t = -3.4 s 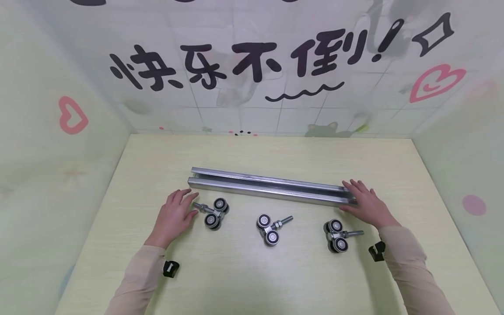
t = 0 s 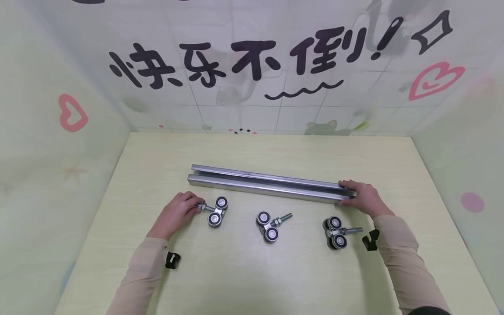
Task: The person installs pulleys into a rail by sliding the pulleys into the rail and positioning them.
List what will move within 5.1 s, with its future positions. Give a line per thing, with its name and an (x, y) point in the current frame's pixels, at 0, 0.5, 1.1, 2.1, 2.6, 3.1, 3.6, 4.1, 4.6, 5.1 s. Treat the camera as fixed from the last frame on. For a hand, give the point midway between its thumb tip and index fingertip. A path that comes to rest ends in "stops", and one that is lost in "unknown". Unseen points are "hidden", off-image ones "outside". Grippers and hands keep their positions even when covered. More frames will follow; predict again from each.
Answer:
metal four-wheel pulley with bolt: (216, 211) (217, 211) (218, 212) (226, 214) (229, 216) (229, 215) (229, 215) (229, 216) (226, 218) (222, 218)
left hand: (196, 206) (194, 208) (194, 207) (215, 209) (223, 211) (224, 208) (223, 210) (223, 211) (220, 213) (214, 213)

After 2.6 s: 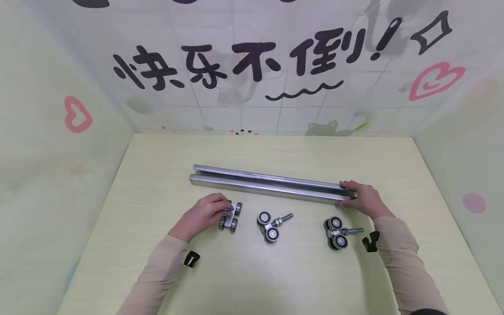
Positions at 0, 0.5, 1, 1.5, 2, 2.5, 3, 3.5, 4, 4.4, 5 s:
metal four-wheel pulley with bolt: (230, 215) (230, 215) (230, 215) (230, 216) (227, 217) (223, 218) (218, 215) (219, 215) (219, 215) (218, 215) (211, 211)
left hand: (224, 211) (225, 208) (224, 210) (224, 210) (220, 213) (214, 212) (209, 211) (210, 211) (211, 213) (209, 212) (202, 207)

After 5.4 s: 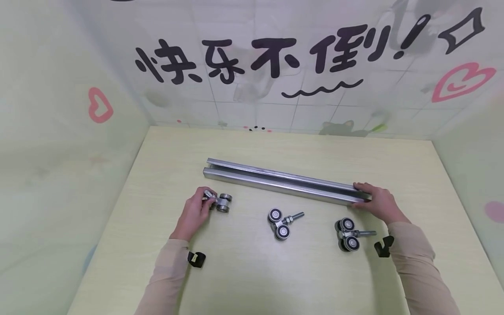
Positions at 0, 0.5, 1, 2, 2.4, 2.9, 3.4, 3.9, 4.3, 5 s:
metal four-wheel pulley with bolt: (217, 200) (206, 193) (198, 187) (189, 179) (188, 176) (188, 172) (188, 167) (193, 165) (195, 164) (197, 164)
left hand: (207, 196) (196, 187) (188, 182) (178, 173) (176, 169) (177, 164) (177, 161) (181, 157) (184, 157) (187, 156)

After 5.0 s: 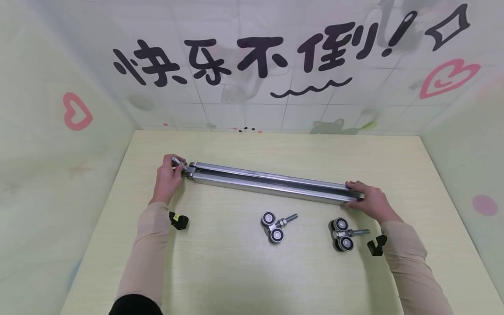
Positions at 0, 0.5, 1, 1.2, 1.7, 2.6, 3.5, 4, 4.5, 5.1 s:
metal four-wheel pulley with bolt: (186, 169) (189, 169) (190, 168) (190, 168) (193, 168) (196, 168) (199, 168) (200, 168) (201, 168) (204, 168)
left hand: (175, 162) (178, 162) (180, 162) (181, 162) (183, 162) (187, 162) (190, 163) (192, 163) (193, 163) (196, 164)

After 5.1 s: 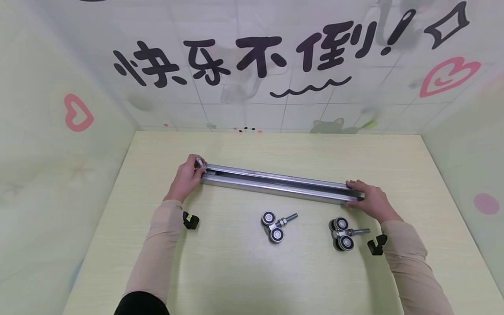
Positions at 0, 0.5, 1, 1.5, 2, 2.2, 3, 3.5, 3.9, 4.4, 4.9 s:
left hand: (197, 164) (201, 164) (205, 165) (205, 167) (203, 171) (205, 174) stops

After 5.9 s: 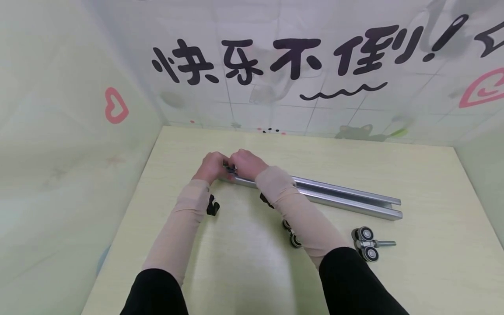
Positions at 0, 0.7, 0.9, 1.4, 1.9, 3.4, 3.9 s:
metal four-wheel pulley with bolt: (234, 169) (240, 170) (243, 171) (250, 172) (257, 175) (274, 178) (280, 180)
right hand: (227, 169) (235, 170) (237, 171) (242, 172) (249, 174) (266, 178) (272, 179)

